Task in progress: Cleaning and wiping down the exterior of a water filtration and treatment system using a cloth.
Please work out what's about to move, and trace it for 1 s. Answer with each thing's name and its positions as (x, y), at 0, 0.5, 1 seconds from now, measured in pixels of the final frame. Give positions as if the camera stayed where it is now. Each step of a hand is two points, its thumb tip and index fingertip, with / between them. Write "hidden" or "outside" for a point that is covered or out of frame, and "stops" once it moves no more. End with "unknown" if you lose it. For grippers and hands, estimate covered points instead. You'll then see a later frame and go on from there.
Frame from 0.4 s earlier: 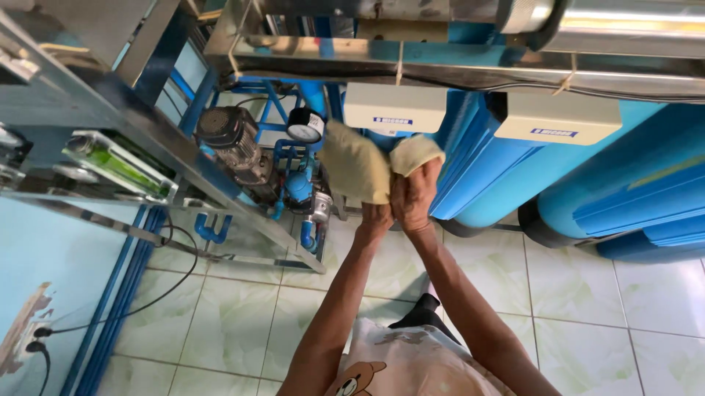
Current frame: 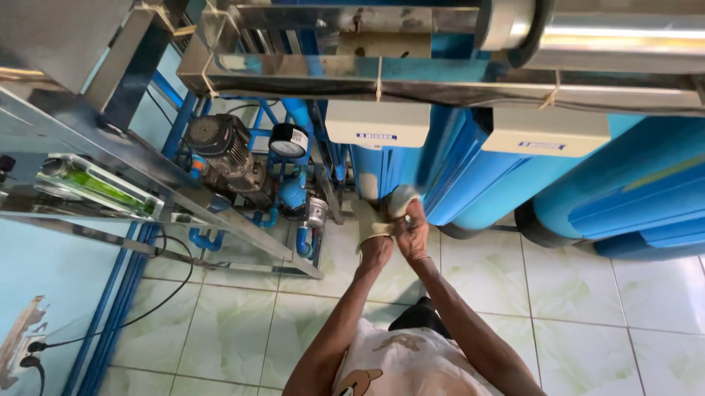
pale yellow cloth: (380, 217) (386, 211) (376, 259)
left hand: (390, 226)/(382, 210) (392, 223)/(390, 228) (377, 248)/(374, 247)
right hand: (402, 209)/(402, 194) (407, 174)/(399, 168) (404, 267)/(404, 273)

